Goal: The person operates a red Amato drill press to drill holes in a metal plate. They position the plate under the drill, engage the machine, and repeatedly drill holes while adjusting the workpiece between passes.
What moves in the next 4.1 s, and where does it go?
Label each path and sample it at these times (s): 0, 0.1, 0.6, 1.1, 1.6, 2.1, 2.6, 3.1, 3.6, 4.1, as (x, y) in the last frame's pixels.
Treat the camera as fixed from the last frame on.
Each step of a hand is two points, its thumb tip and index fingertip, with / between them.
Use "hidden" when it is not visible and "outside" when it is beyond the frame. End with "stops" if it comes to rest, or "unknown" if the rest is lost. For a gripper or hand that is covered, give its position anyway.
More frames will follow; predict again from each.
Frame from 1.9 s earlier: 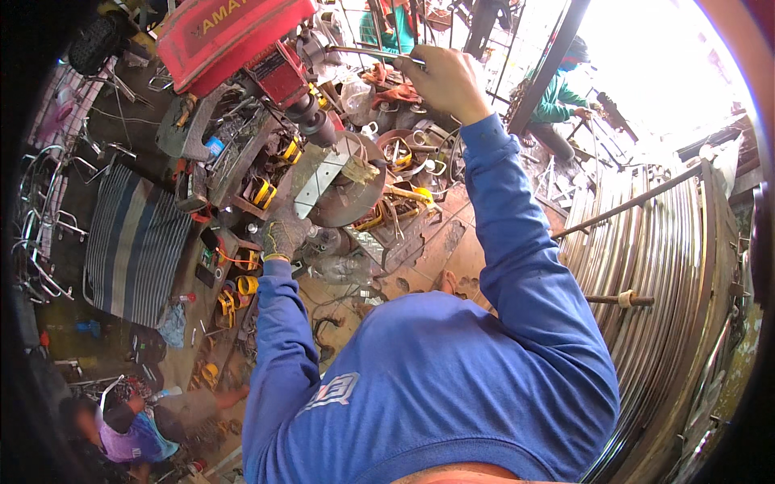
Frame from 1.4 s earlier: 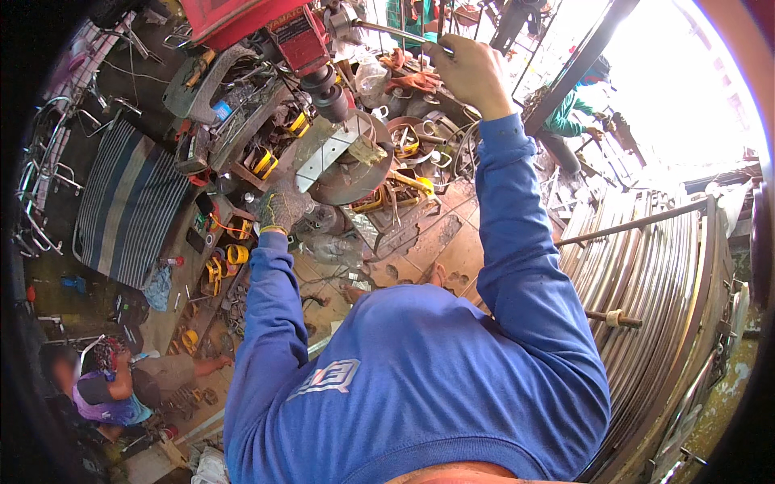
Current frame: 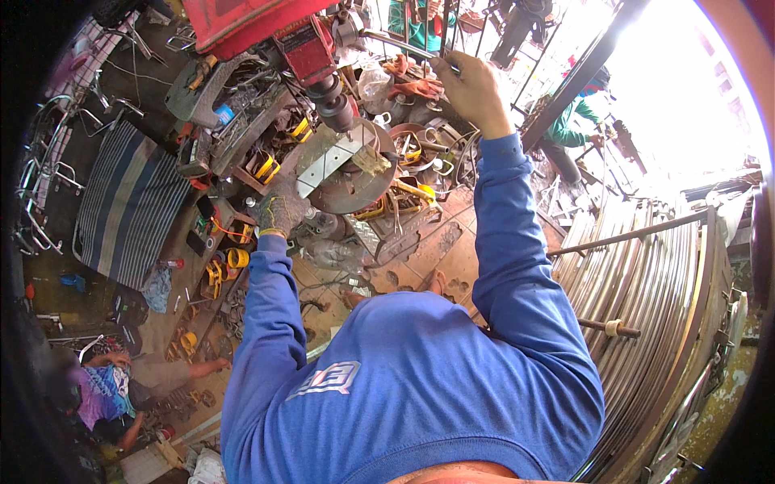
drill press feed lever: (407, 48) (406, 48) (407, 50) (405, 55) outside (382, 0) (374, 7) (371, 8) (368, 12) (365, 14)
left hand: (298, 201)/(295, 162) (297, 201)/(295, 163) (299, 206)/(295, 165) (311, 208)/(304, 196) (308, 208)/(301, 183) (304, 206)/(302, 178) (299, 195)/(290, 175) (289, 192)/(280, 174) (302, 194)/(296, 174) (307, 196)/(303, 181)
right hand: (430, 64)/(441, 69) (429, 64)/(440, 69) (431, 66)/(440, 69) (428, 67)/(437, 75) outside stops

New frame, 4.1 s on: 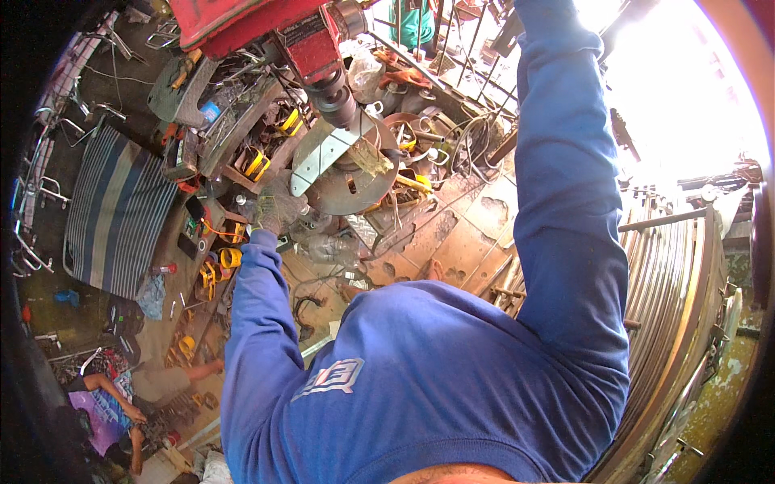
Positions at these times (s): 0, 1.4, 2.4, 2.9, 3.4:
flat metal plate with holes: (325, 156) (321, 141) (322, 150) (321, 153) (313, 148)
left hand: (304, 195)/(299, 180) (278, 167)/(265, 150) (292, 181)/(283, 167) (301, 190)/(296, 177) (279, 189)/(270, 174)

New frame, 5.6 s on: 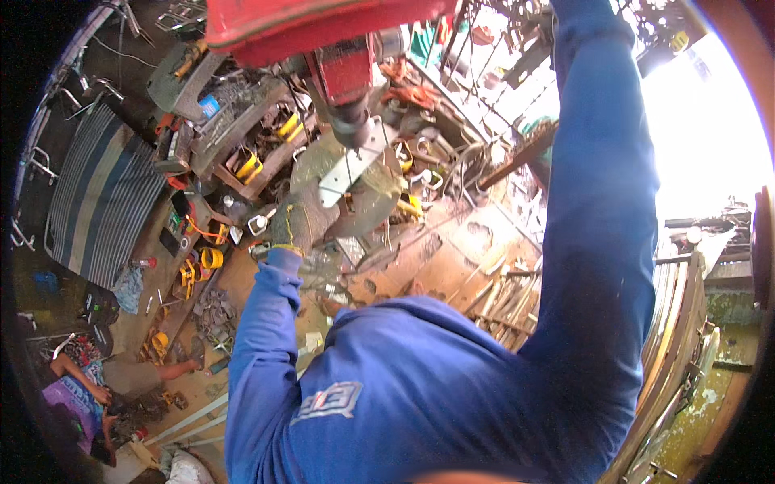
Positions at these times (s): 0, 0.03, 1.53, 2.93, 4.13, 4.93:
drill press feed lever: hidden hidden (448, 64) (439, 61) (444, 67) (466, 74)
left hand: (334, 209)/(316, 190) (333, 209)/(316, 188) (318, 199)/(307, 180) (320, 204)/(309, 174) (315, 204)/(300, 184) (319, 203)/(305, 165)
right hand: outside outside (464, 82)/(479, 93) (469, 111)/(458, 84) (451, 109)/(452, 71) (464, 127)/(457, 94)

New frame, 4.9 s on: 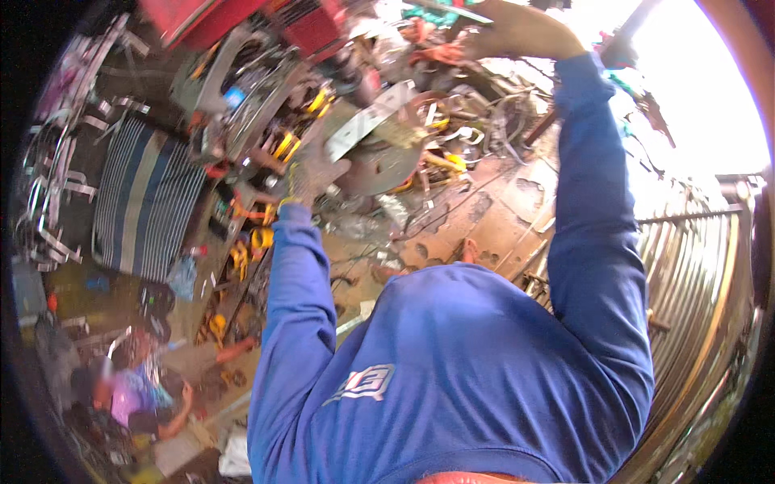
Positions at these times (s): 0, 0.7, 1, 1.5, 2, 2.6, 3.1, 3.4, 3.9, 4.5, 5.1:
flat metal plate with holes: (369, 119) (362, 119) (363, 119) (363, 122) (352, 133) (367, 121) (370, 120) (372, 120) (371, 121) stops
drill press feed lever: (448, 8) (435, 10) (433, 8) outside outside outside outside outside outside outside outside
left hand: (346, 165)/(328, 132) (342, 158)/(323, 144) (342, 159)/(327, 140) (349, 165)/(332, 143) (331, 162)/(330, 139) (339, 163)/(332, 139) (341, 167)/(334, 143) (343, 165)/(335, 143) (342, 168)/(335, 143) (340, 169)/(332, 149) (345, 170)/(333, 153)
right hand: (463, 61)/(454, 33) (459, 72)/(440, 37) (461, 42)/(463, 19) (387, 97)/(417, 52) (336, 111)/(336, 77) outside (485, 1)/outside outside outside outside outside

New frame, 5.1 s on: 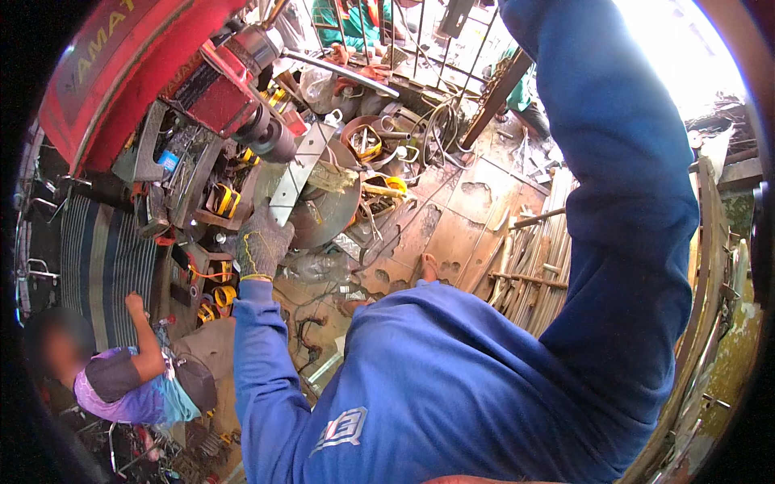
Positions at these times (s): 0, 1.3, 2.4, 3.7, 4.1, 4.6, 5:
drill press feed lever: (277, 11) (326, 42) (306, 43) (314, 45) stops
left hand: (287, 224)/(271, 208) (287, 220)/(272, 208) (285, 232)/(259, 216) (288, 217)/(267, 216) stops
right hand: outside (376, 69)/(377, 63) (353, 78)/(358, 78) (342, 66)/(367, 67) (351, 64)/(370, 65) stops

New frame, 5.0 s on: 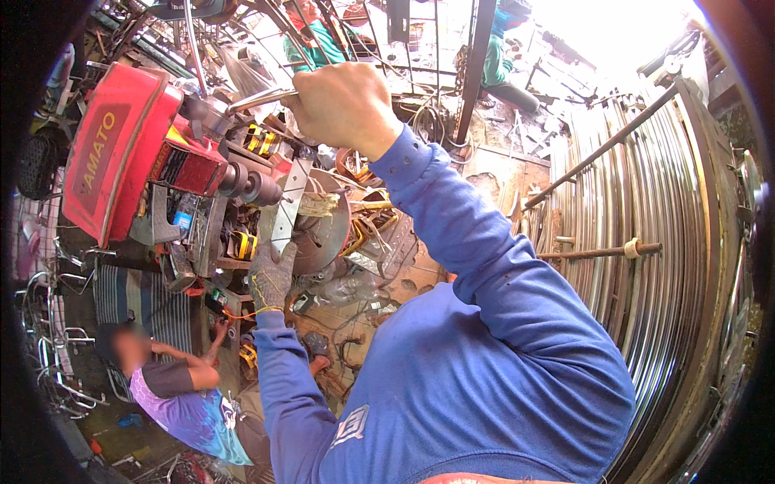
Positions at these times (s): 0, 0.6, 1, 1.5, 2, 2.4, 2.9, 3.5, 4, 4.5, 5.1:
flat metal plate with holes: (288, 204) (295, 202) (295, 206) (298, 203) (296, 205) (295, 205) (296, 200) (285, 229) (286, 218) (296, 204) (292, 204)
drill press feed lever: (266, 98) (277, 98) (277, 98) (280, 97) (280, 97) (279, 97) (257, 45) (257, 45) (257, 45) (257, 44) (253, 51)
left hand: (294, 247)/(275, 256) (298, 245)/(278, 243) (302, 247)/(280, 237) (301, 247)/(278, 238) (299, 246)/(277, 238) (300, 244)/(278, 236) (298, 240)/(273, 227) (301, 241)/(276, 236) (296, 243)/(275, 233) (300, 246)/(279, 236) (299, 248)/(278, 241)
right hand: (290, 105)/(315, 102) (306, 103)/(317, 91) (306, 97)/(325, 90) (308, 100)/(326, 92) (312, 101)/(329, 93) (309, 101)/(331, 97) (392, 70)/(372, 64) (254, 201)/(262, 169) (257, 208)/(252, 174) (327, 24)/outside (354, 191)/(361, 143)

